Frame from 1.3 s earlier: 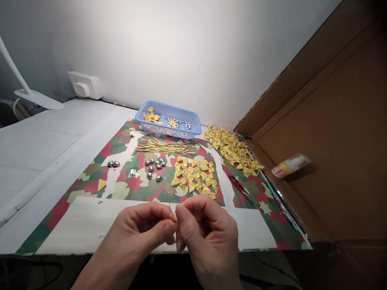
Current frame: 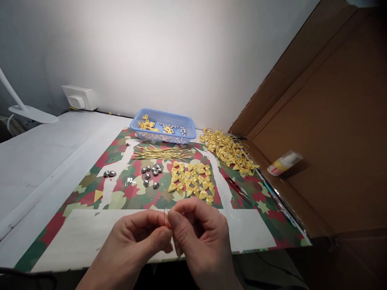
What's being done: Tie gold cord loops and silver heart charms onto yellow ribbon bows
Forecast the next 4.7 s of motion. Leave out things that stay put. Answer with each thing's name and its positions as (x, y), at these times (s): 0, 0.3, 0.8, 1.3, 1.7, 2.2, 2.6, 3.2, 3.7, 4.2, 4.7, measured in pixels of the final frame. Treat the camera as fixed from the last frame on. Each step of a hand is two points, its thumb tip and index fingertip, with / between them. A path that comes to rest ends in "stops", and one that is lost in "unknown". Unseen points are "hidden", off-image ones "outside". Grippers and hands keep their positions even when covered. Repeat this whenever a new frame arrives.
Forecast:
left hand: (175, 224)/(173, 236) (176, 223)/(174, 233) (179, 224)/(174, 230) (153, 214)/(168, 214) (152, 213)/(161, 218) (157, 211)/(167, 216) (158, 216)/(163, 211) (154, 209)/(158, 210) (163, 197)/(160, 216) (163, 197)/(163, 211) (163, 202)/(164, 213)
right hand: (169, 209)/(170, 229) (167, 210)/(170, 229) (162, 215)/(165, 228) (162, 213)/(168, 229) (164, 210)/(162, 228) (165, 214)/(166, 229) (163, 214)/(166, 230) (163, 215)/(166, 231) (172, 212)/(169, 203) (165, 220)/(168, 203) (168, 212)/(169, 200)

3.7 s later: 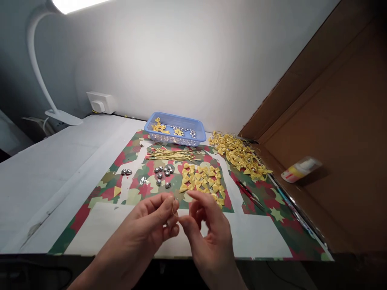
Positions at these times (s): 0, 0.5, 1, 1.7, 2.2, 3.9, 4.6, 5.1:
sewing needle: (178, 217) (177, 217) (177, 213) (188, 216) (240, 178) (312, 181) (311, 187) (197, 202)
thin yellow thread: (177, 208) (177, 212) (176, 215) (179, 214) (202, 194) (244, 195) (247, 203) (188, 215)
left hand: (178, 195)/(175, 213) (179, 195)/(178, 209) (179, 200)/(178, 211) (178, 198)/(173, 215) (167, 199)/(161, 215) (169, 201)/(160, 209) (175, 207)/(165, 219) (185, 208)/(176, 222)
right hand: (186, 210)/(184, 202) (179, 218)/(183, 202) (182, 210)/(182, 200) (195, 212)/(191, 223) (249, 172)/(254, 176) (308, 177)/(334, 182) (314, 176)/(319, 176) (203, 194)/(196, 200)

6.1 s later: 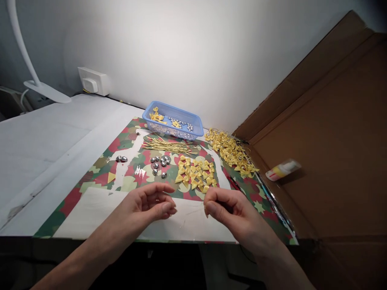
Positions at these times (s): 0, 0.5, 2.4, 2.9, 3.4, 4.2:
sewing needle: (206, 206) (214, 203) hidden hidden (335, 177) (314, 185)
thin yellow thread: (190, 213) (204, 205) (227, 187) (256, 194) (237, 193) (233, 206)
left hand: (178, 197)/(177, 190) (197, 195)/(200, 217) (156, 190)/(164, 188) (156, 188)/(156, 198) (153, 195)/(131, 202) (148, 212)/(136, 214)
right hand: (201, 199)/(212, 220) (210, 199)/(221, 217) (298, 178)/(305, 172) unknown

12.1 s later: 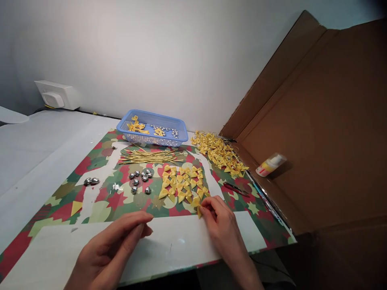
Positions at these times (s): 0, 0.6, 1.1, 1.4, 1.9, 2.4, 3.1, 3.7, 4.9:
sewing needle: hidden hidden (163, 219) (174, 227) (169, 224) hidden hidden hidden hidden
thin yellow thread: hidden hidden hidden (171, 260) (169, 251) (166, 252) hidden hidden hidden
yellow ribbon bow: (198, 206) (159, 233) (154, 232) (157, 228) (157, 224) stops
left hand: (141, 223)/(146, 215) (154, 226)/(154, 221) (155, 228)/(158, 226) (156, 227)/(154, 228) (153, 220)/(155, 219) (155, 223)/(158, 225) (156, 222)/(160, 224) (157, 221)/(161, 226) (158, 223)/(159, 224)
right hand: (204, 205)/(202, 212) (173, 225)/(164, 231) (161, 221)/(161, 248) (178, 216)/(179, 206) (174, 223)/(169, 235) (172, 223)/(159, 231) (169, 225)/(157, 234) (166, 227)/(161, 243) unknown

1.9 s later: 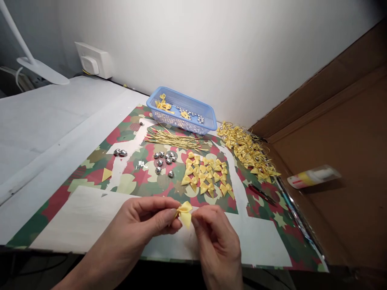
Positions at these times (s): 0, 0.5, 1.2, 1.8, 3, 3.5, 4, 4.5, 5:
sewing needle: (191, 213) hidden hidden hidden hidden hidden hidden (205, 210) (193, 214)
thin yellow thread: (190, 242) (189, 243) hidden hidden hidden hidden (210, 234) (187, 227) (186, 228)
yellow ribbon bow: (183, 213) (185, 216) (186, 215) (186, 216) (186, 214) (164, 190) (181, 214) (176, 205) (176, 205)
silver heart charm: (171, 173) (171, 173) (171, 173) (171, 173) (171, 173) (171, 173) (171, 173) (172, 174) (173, 182)
left hand: (180, 208)/(180, 206) (181, 211)/(182, 213) (182, 211)/(184, 213) (184, 210)/(186, 215) (183, 211)/(183, 212) (161, 192)/(159, 189) (172, 205)/(180, 215) (169, 174)/(178, 175) (172, 183)/(177, 183)
right hand: (197, 214)/(191, 225) (195, 214)/(182, 219) (192, 215)/(180, 222) (189, 216)/(182, 230) unknown

